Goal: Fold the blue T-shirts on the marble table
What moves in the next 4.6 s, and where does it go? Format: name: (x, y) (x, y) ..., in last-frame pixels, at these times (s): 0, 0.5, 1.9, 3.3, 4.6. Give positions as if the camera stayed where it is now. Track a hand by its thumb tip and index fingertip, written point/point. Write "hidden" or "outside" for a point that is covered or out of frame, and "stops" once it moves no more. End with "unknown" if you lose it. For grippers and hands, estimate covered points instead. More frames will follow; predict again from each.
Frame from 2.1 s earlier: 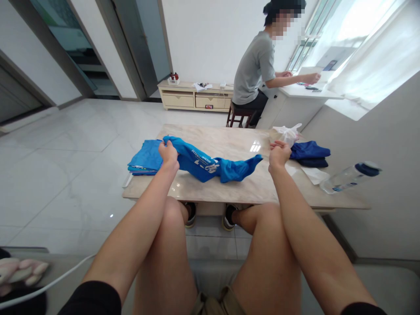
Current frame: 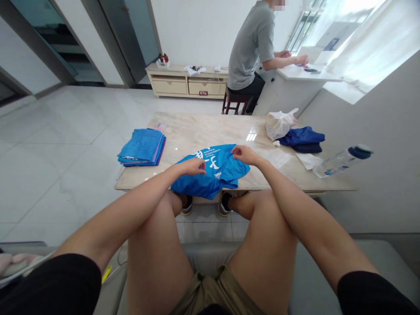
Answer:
bright blue T-shirt with white logos: (210, 171) (207, 169) (218, 180) (211, 147) (211, 168)
left hand: (204, 172)/(203, 169) (202, 191)/(209, 180) (202, 179)/(199, 175) (97, 82)/(97, 98) (176, 134)/(173, 142)
right hand: (235, 158)/(233, 154) (234, 172)/(228, 171) (231, 153)/(235, 158) (314, 96)/(305, 98) (246, 136)/(248, 140)

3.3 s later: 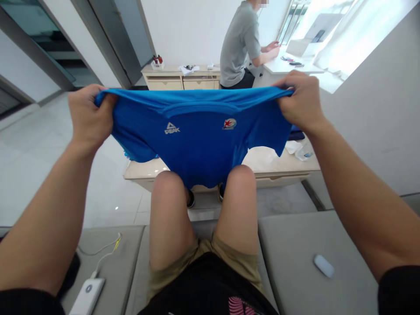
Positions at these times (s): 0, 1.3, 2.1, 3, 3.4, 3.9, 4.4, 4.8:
bright blue T-shirt with white logos: (200, 136) (207, 159) (207, 170) (209, 166) (208, 165) (207, 166) (208, 158) (208, 158)
left hand: (116, 91)/(114, 102) (173, 131)/(171, 137) (192, 161)/(189, 154) (194, 141)/(191, 136) (194, 137)/(191, 132) (193, 133)/(190, 128) (190, 156)/(187, 148) (180, 159)/(177, 156)
right hand: (268, 92)/(264, 94) (235, 129)/(238, 133) (220, 160)/(223, 153) (219, 141)/(222, 135) (219, 138)/(222, 132) (217, 134)/(221, 128) (227, 155)/(228, 147) (233, 160)/(236, 158)

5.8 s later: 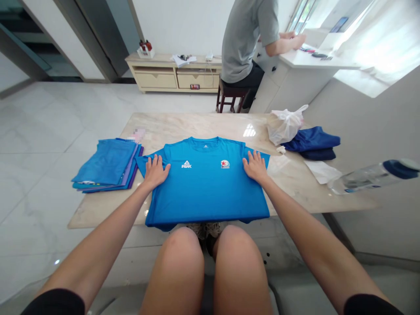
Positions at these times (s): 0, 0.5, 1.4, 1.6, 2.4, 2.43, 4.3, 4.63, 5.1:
bright blue T-shirt with white logos: (206, 183) (207, 181) (205, 174) (201, 170) (200, 195) stops
left hand: (168, 164)/(159, 156) (166, 155)/(159, 148) (167, 139)/(159, 133) (170, 143)/(163, 135) (143, 243)/(142, 233) (145, 241)/(143, 232) (151, 264)/(148, 264) (168, 199)/(170, 187) (176, 191)/(173, 177)
right hand: (246, 159)/(250, 152) (245, 154)/(250, 148) (248, 139)/(252, 135) (245, 144)/(249, 136) (265, 232)/(265, 224) (263, 231)/(265, 222) (260, 247)/(262, 257) (245, 202)/(239, 192) (232, 190)/(234, 176)

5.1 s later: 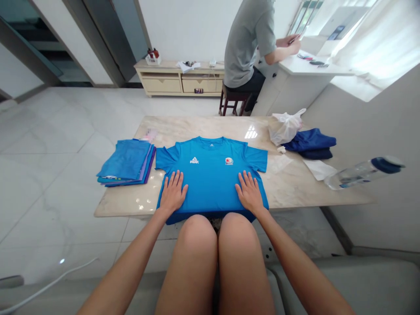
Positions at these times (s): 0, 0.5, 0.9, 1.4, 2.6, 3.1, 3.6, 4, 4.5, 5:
right hand: (237, 185)/(238, 173) (262, 175)/(259, 170) (265, 157)/(268, 160) (269, 155)/(270, 156) (245, 150)/(246, 153) (237, 150)/(239, 149) (225, 153)/(230, 153) (225, 156)/(225, 158) (224, 157)/(223, 155) (236, 174)/(238, 164)

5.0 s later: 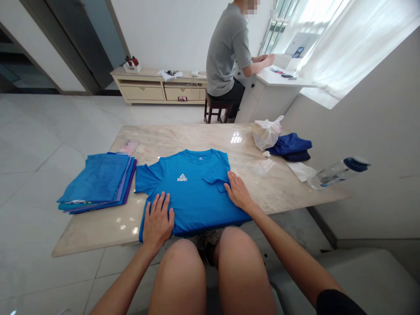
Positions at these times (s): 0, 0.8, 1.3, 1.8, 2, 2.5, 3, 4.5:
bright blue T-shirt with white logos: (195, 193) (196, 192) (194, 194) (197, 193) (197, 193) (197, 193) (197, 193) (205, 192)
left hand: (171, 208)/(169, 194) (208, 170)/(205, 171) (203, 165)/(199, 166) (199, 172)/(196, 168) (188, 192)/(187, 181) (182, 203)/(182, 189) (185, 198)/(184, 184) (171, 172)/(170, 165)
right hand: (227, 183)/(227, 173) (227, 189)/(225, 186) (228, 185)/(224, 186) (214, 174)/(212, 164) (206, 183)/(204, 171) (204, 187)/(203, 176) (206, 178)/(205, 168) (251, 181)/(250, 176)

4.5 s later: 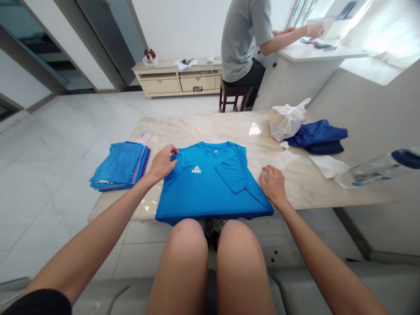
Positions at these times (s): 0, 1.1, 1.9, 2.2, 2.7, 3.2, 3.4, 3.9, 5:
bright blue T-shirt with white logos: (211, 182) (215, 183) (215, 185) (214, 184) (215, 185) (209, 164) (207, 160) (207, 184) (208, 182)
left hand: (177, 160)/(177, 154) (206, 167)/(206, 166) (194, 151)/(188, 154) (195, 150)/(187, 148) (193, 152)/(189, 149) (182, 111)/(176, 112) (174, 115)/(169, 114) (163, 185)/(171, 186) (186, 182)/(185, 170)
right hand: (262, 173)/(261, 169) (262, 174)/(262, 168) (244, 151)/(249, 148) (238, 157)/(241, 152) (239, 151)/(243, 147) (238, 109)/(239, 108) (242, 114)/(245, 114) (254, 188)/(246, 188) (233, 179)/(233, 167)

